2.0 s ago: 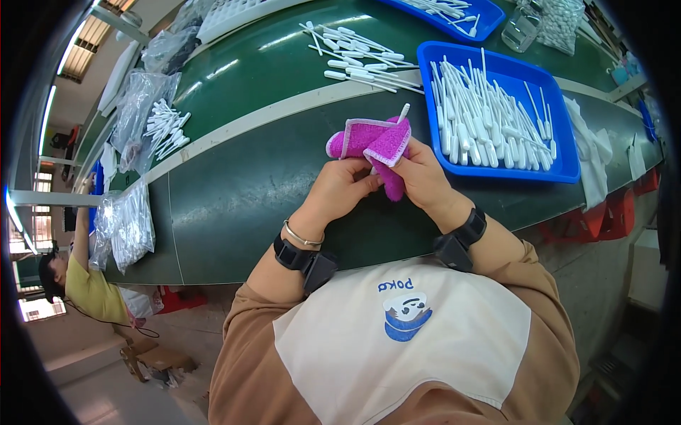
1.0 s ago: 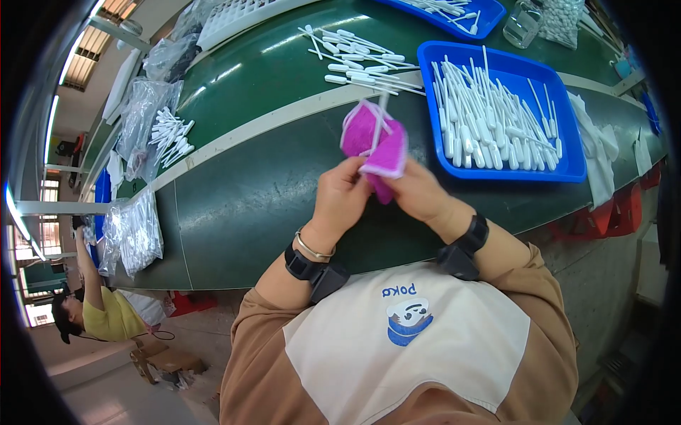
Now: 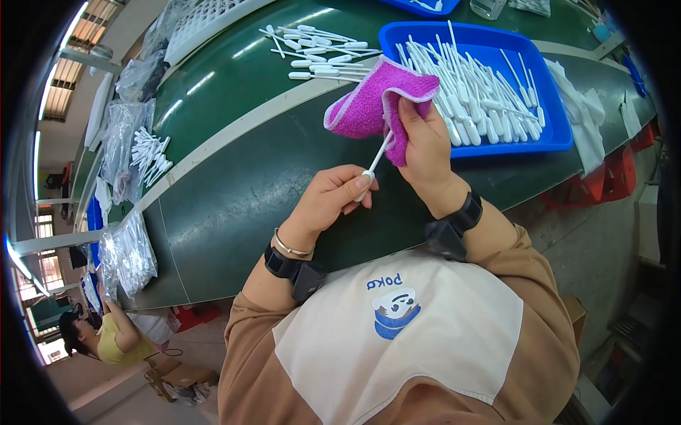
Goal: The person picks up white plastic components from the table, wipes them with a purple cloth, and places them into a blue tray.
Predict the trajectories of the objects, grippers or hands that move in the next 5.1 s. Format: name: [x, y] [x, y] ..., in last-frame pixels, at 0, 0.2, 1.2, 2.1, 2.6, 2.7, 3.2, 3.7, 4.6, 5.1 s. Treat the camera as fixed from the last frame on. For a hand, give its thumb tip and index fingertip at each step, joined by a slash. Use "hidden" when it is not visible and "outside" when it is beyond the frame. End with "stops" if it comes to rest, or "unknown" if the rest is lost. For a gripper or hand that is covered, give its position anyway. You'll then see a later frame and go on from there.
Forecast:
purple cloth: [381, 103] [385, 100] [335, 187] [348, 174] [335, 187] [330, 177] [346, 163] [354, 164] [329, 187] [341, 176]
white plastic stick with thick end: [380, 154] [368, 142] [305, 165] [288, 163] [300, 163] [296, 163] [311, 159] [428, 80] [504, 108] [504, 108]
left hand: [365, 179]/[373, 185] [352, 168]/[350, 163] [279, 149]/[292, 150] [252, 150]/[264, 153] [288, 148]/[297, 151] [272, 151]/[280, 152] [297, 156]/[305, 154] [401, 58]/[399, 64] [250, 39]/[244, 35] [265, 45]/[272, 42]
right hand: [401, 101]/[389, 89] [389, 108]/[385, 96] [338, 182]/[328, 176] [349, 165]/[334, 155] [333, 174]/[321, 165] [337, 170]/[327, 156] [349, 145]/[333, 150] [354, 127]/[337, 134] [330, 157]/[320, 167] [344, 148]/[333, 157]

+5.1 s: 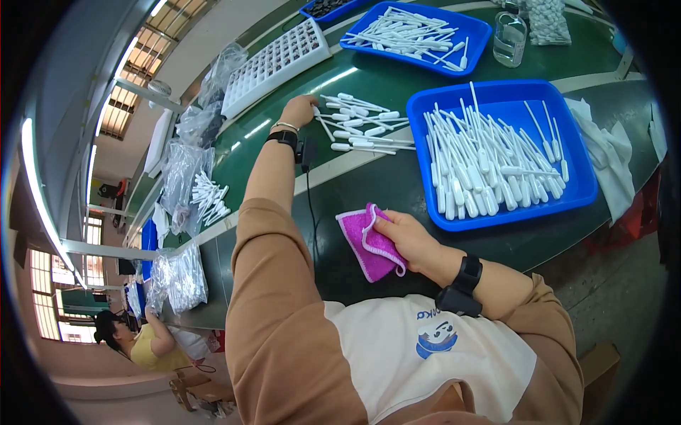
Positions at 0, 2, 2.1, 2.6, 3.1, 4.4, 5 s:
purple cloth: [370, 242] [373, 214] [363, 209] [365, 211] [404, 183] [376, 235] [368, 234]
white plastic stick with thick end: [317, 109] [353, 207] [368, 208] [381, 221] [391, 222] [298, 244] [311, 234]
left hand: [309, 108]/[316, 104] [371, 229]/[371, 225] [379, 229]/[375, 222] [378, 234]/[387, 233] [385, 234]/[384, 231] [293, 221]/[306, 221] [303, 215]/[319, 214]
right hand: [374, 218]/[365, 225] [383, 221]/[368, 208] [375, 226]/[365, 213] [382, 224]/[372, 212] [426, 175]/[414, 163] [378, 217]/[369, 212] [373, 230]/[364, 218]

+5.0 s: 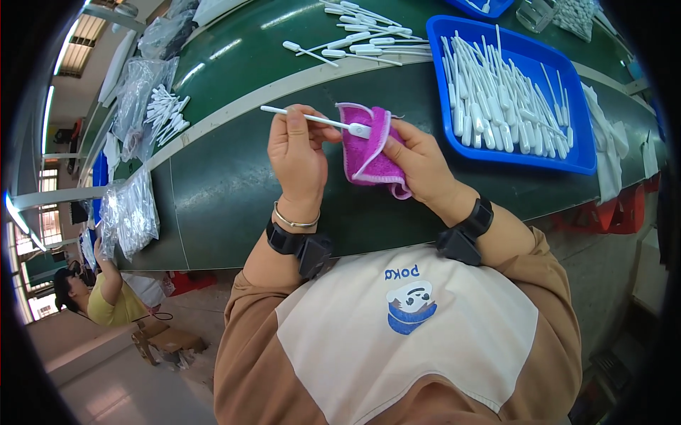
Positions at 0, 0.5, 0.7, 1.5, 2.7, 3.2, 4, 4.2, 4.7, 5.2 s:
purple cloth: [371, 146] [390, 131] [402, 121] [394, 107] [428, 86] [433, 91] [382, 119] [386, 108] [381, 113] [390, 124]
white plastic stick with thick end: [322, 120] [342, 134] [350, 134] [357, 162] stops
white plastic stick with thick end: [308, 53] [308, 53] [308, 53] [286, 47] [420, 132] [419, 138] [400, 117] [401, 116] [399, 123] [373, 102]
left hand: [294, 111]/[314, 112] [325, 94]/[337, 111] [356, 106]/[348, 122] [288, 68]/[300, 69] [399, 154]/[395, 153] [388, 156]/[397, 165] [377, 145]/[372, 136] [378, 149]/[371, 138] [376, 148]/[373, 142] [359, 139]/[345, 124]
right hand: [380, 140]/[367, 127] [405, 112]/[389, 104] [422, 103]/[407, 94] [417, 101]/[402, 87] [451, 94]/[440, 77] [452, 106]/[435, 91] [395, 124]/[382, 113] [414, 119]/[402, 105] [387, 131]/[382, 116] [401, 136]/[388, 117]

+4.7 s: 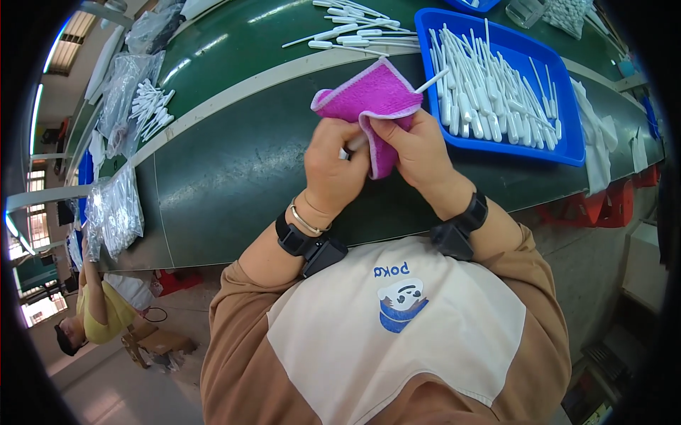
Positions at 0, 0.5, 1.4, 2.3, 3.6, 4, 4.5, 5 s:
purple cloth: [371, 104] [380, 114] [367, 139] [378, 143] [364, 162] [375, 142] [385, 125] [388, 122]
white plastic stick with thick end: [389, 114] [363, 89] [364, 101] [313, 116] [350, 139] [351, 136] [308, 109] [313, 108]
left hand: [365, 139]/[363, 133] [348, 129]/[334, 114] [323, 119]/[319, 98] [276, 112]/[290, 104] [337, 142]/[344, 137] [322, 138]/[328, 131] [257, 115]/[269, 110] [262, 113]/[273, 107]
right hand: [378, 121]/[372, 107] [392, 126]/[379, 107] [375, 138]/[364, 133] [378, 127]/[370, 115] [371, 140]/[354, 134] [377, 121]/[362, 119] [400, 100]/[381, 99] [403, 100]/[384, 95]

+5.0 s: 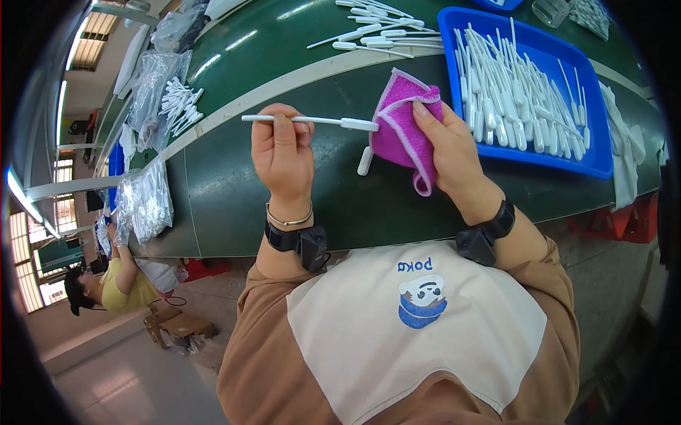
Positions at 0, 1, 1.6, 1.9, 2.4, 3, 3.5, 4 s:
purple cloth: [408, 125] [382, 151] [399, 137] [408, 129] [376, 144] [440, 108] [420, 114] [410, 112]
white plastic stick with thick end: [319, 120] [341, 179] [253, 201] [209, 209] [287, 156] [345, 141] [363, 125] [363, 125]
white plastic stick with thick end: [366, 49] [366, 49] [366, 49] [366, 49] [366, 49] [366, 49] [375, 49] [335, 61]
left hand: [280, 118]/[290, 112] [355, 143]/[357, 140] [281, 142]/[283, 133] [286, 149]/[287, 139] [318, 124]/[327, 123] [340, 101]/[342, 112] [349, 44]/[348, 38] [329, 81]/[340, 89]
right hand: [421, 104]/[404, 98] [380, 132]/[372, 121] [394, 148]/[384, 114] [404, 139]/[400, 100] [385, 163]/[371, 143] [490, 91]/[456, 74] [457, 92]/[430, 83] [444, 93]/[419, 83]

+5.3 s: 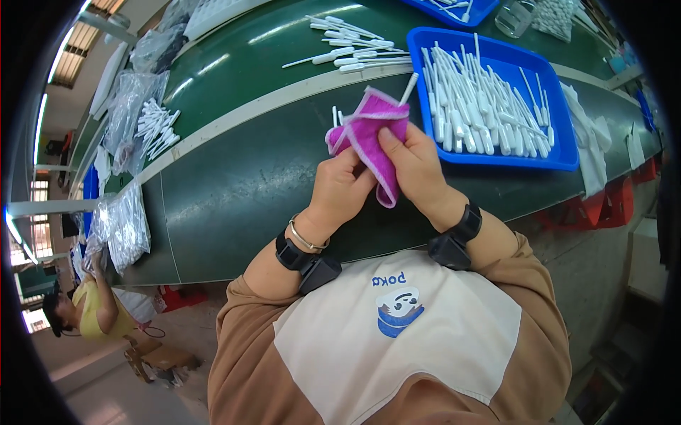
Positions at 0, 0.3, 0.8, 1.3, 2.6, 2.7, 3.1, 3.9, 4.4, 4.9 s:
purple cloth: [370, 133] [384, 126] [426, 113] [439, 117] [382, 143] [383, 146] [364, 178] [357, 151] [383, 149] [365, 175]
white plastic stick with thick end: [389, 127] [392, 161] [404, 151] [407, 152] [415, 112] [414, 110] [328, 152] [319, 166] [316, 152] [323, 159]
left hand: [380, 168]/[379, 159] [381, 168]/[389, 165] [381, 166]/[378, 159] [367, 169]/[370, 176] [349, 157]/[355, 144] [335, 154]/[338, 141] [329, 148]/[338, 144] [330, 162]/[335, 151] [294, 144]/[307, 140] [325, 151]/[331, 145]
right hand: [382, 134]/[369, 124] [414, 118]/[399, 107] [455, 94]/[439, 81] [455, 103]/[450, 85] [392, 133]/[382, 124] [391, 134]/[381, 126] [366, 169]/[358, 153] [378, 146]/[364, 135] [393, 117]/[374, 119] [367, 158]/[351, 145]

